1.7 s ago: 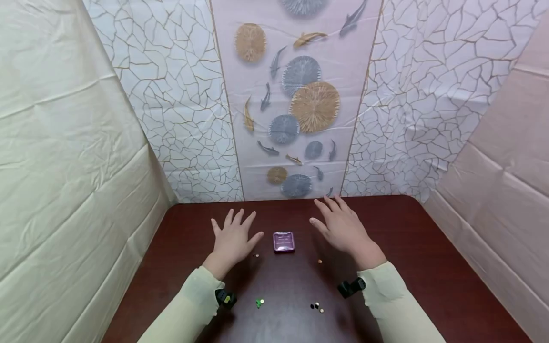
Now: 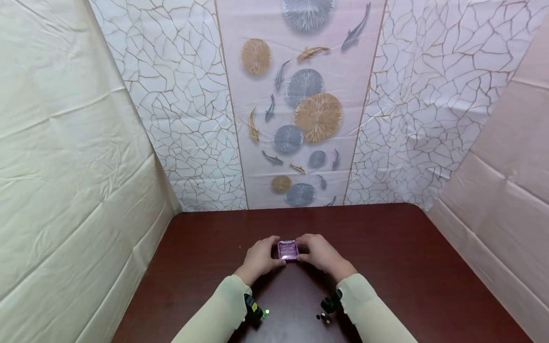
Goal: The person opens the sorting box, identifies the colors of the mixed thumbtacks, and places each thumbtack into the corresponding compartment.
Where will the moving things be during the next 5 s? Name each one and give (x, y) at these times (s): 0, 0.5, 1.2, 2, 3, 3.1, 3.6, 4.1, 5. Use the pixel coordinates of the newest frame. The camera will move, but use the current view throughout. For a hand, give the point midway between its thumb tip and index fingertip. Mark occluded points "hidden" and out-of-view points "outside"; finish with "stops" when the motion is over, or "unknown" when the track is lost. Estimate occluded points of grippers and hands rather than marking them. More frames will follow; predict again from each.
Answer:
right hand: (301, 248) (301, 254) (300, 254) (299, 255) (298, 249) (298, 246) (297, 236) (298, 234) (327, 264)

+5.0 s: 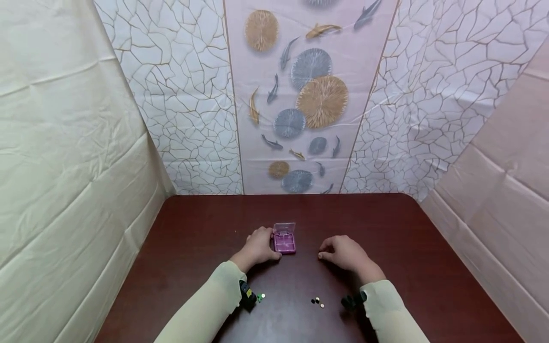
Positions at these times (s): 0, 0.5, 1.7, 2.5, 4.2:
orange thumbtack: (320, 258) (321, 256) (312, 243) (294, 237) (291, 239)
left hand: (284, 244) (272, 246) (262, 249) stops
right hand: (324, 253) (324, 256) (316, 241) (299, 237) (321, 248)

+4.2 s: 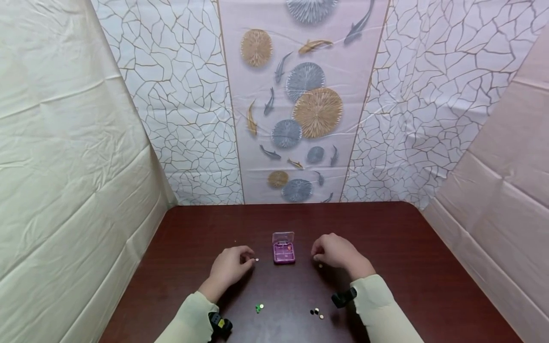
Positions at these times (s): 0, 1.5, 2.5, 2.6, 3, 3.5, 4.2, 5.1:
orange thumbtack: (321, 266) (302, 253) (287, 245) (287, 245) (288, 249) stops
dark blue thumbtack: (257, 260) (257, 260) (257, 260) (257, 260) (257, 260) (257, 260) (257, 260) (265, 248)
left hand: (260, 256) (258, 258) (256, 260) (256, 260) (255, 259) (259, 258) (260, 257) (271, 246)
right hand: (319, 256) (307, 252) (292, 246) (292, 246) (297, 246) (314, 249) (316, 250) (321, 252)

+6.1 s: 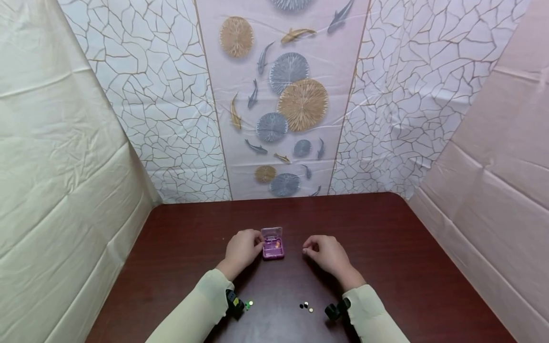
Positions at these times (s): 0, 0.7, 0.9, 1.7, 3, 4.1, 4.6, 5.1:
dark blue thumbtack: (243, 257) (243, 257) (243, 257) (245, 255) (264, 242) stops
left hand: (269, 242) (255, 247) (252, 250) (252, 253) (270, 242) (271, 244) (263, 254) (258, 284)

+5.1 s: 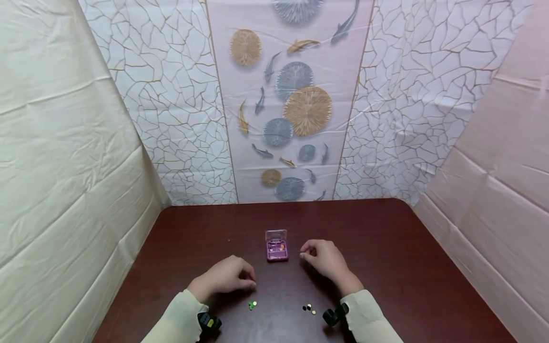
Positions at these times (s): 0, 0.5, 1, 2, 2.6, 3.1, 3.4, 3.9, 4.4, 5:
green thumbtack: (252, 306) (253, 305) (254, 301) (266, 263) (273, 249) (275, 254) stops
green thumbtack: (250, 304) (250, 304) (250, 304) (250, 304) (250, 304) (250, 304) (250, 304) (250, 304) (252, 304) (259, 294)
left hand: (262, 284) (259, 301) (259, 299) (271, 265) (278, 249) (277, 257) (269, 284) (259, 304) (258, 302) (264, 291)

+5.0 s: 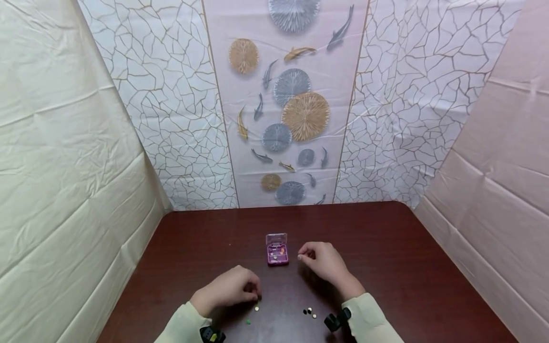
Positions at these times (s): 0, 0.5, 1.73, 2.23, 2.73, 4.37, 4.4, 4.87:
green thumbtack: (259, 297) (267, 265) (272, 253) (272, 254) (272, 256) (272, 256) (272, 256) hidden
green thumbtack: (256, 309) (256, 309) (256, 309) (256, 309) (256, 309) (263, 290) (264, 288) (272, 255)
left hand: (264, 294) (272, 264) (277, 254) (277, 253) (272, 275) (268, 289) (269, 287) (277, 257)

